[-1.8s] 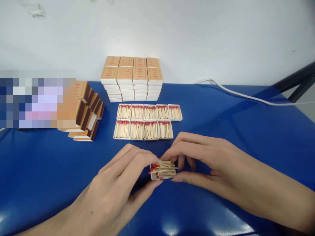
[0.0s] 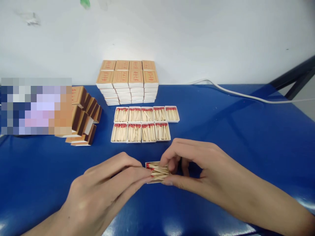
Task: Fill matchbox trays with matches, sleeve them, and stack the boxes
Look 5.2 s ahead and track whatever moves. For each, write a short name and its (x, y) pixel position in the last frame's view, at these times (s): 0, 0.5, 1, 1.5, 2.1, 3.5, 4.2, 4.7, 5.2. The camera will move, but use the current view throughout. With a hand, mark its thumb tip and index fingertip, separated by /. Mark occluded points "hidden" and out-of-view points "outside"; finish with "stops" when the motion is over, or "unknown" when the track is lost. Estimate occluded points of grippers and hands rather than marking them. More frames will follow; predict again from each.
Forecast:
white matchbox tray: (157, 172) (159, 171) (159, 170) (160, 175) (157, 172) (157, 171) (156, 171) (155, 166) (153, 174)
bunch of red-tipped matches: (158, 172) (159, 171) (158, 170) (159, 175) (156, 172) (157, 171) (155, 171) (155, 166) (152, 174)
left hand: (138, 178)/(155, 179) (153, 183)/(158, 176) (150, 178)/(156, 169) (149, 182)/(158, 169) (147, 179)/(154, 172) (144, 178)/(153, 158) (146, 182)/(151, 157) (143, 181)/(151, 157) (145, 184)/(154, 162)
right hand: (161, 179)/(167, 175) (160, 174)/(166, 175) (162, 174)/(166, 179) (162, 178)/(168, 180) (163, 171)/(168, 179) (160, 181)/(154, 170) (161, 171)/(151, 167) (159, 176)/(152, 163) (157, 189)/(152, 169)

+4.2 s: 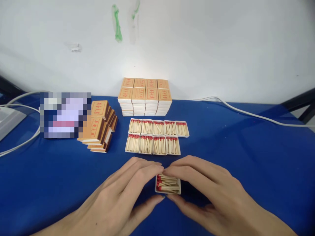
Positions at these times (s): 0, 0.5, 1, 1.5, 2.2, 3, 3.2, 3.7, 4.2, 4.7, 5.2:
white matchbox tray: (168, 184) (168, 181) (166, 188) (164, 183) (167, 195) (166, 183) (165, 183) (169, 189) (196, 150) (188, 149) (184, 148)
bunch of red-tipped matches: (167, 184) (167, 180) (165, 187) (163, 183) (166, 194) (165, 181) (164, 182) (169, 187) (195, 148) (188, 147) (186, 147)
left hand: (157, 194)/(165, 171) (155, 193)/(165, 171) (157, 196)/(168, 176) (153, 192)/(157, 170) (156, 199)/(162, 182) (155, 185)/(158, 174) (150, 183)/(158, 175) (146, 184)/(160, 177) (134, 167)/(140, 164) (134, 163)/(135, 158) (135, 165)/(137, 160)
right hand: (173, 185)/(165, 181) (171, 190)/(166, 177) (169, 202)/(166, 182) (189, 166)/(184, 162) (173, 203)/(162, 176) (173, 190)/(163, 172) (172, 194)/(163, 174) (170, 200)/(165, 179) (191, 157)/(191, 140) (189, 156)/(187, 136) (191, 155)/(187, 132)

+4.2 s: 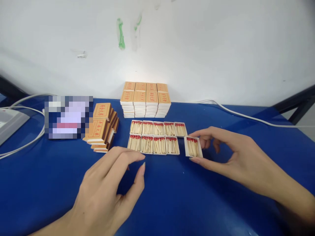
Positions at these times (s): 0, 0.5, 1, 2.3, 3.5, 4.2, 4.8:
white matchbox tray: (193, 147) (187, 148) (183, 146) stops
bunch of red-tipped matches: (193, 147) (187, 147) stops
left hand: (136, 165)/(142, 162) (135, 161)/(137, 157) (137, 164)/(138, 158) (133, 161)/(131, 171) (136, 162)/(131, 176) stops
right hand: (189, 155)/(189, 139) (188, 154)/(185, 136) (189, 154)/(185, 132) (141, 140)/(151, 147) (199, 142)/(189, 147) (190, 120)/(182, 126) (174, 120)/(174, 129)

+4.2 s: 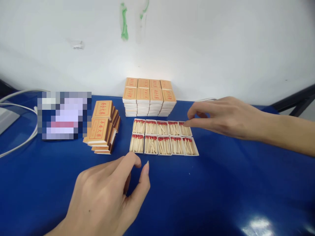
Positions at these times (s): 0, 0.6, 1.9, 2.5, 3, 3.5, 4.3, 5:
left hand: (142, 165)/(138, 176) (141, 165)/(137, 178) (144, 166)/(138, 181) (143, 165)/(136, 182) (144, 166)/(135, 184) (145, 166)/(137, 183) (144, 166)/(137, 183) (144, 167)/(136, 186)
right hand: (198, 120)/(187, 126) (180, 119)/(179, 128) unknown

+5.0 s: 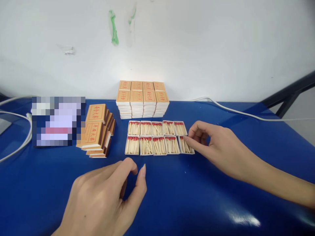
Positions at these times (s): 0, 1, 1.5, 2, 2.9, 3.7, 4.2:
white matchbox tray: (187, 145) (187, 145) (187, 145) (187, 145) (187, 145) (192, 149) (192, 148)
orange matchbox sleeve: (91, 134) (91, 134) (91, 134) (91, 134) (135, 159) (154, 187) (151, 176)
left hand: (138, 169)/(131, 189) (104, 141)/(98, 134) unknown
right hand: (181, 137)/(191, 143) (193, 127)/(198, 123) (194, 130)/(195, 126) (193, 133)/(192, 128) (191, 136)/(194, 130) (191, 141)/(184, 130) (185, 151)/(191, 141)

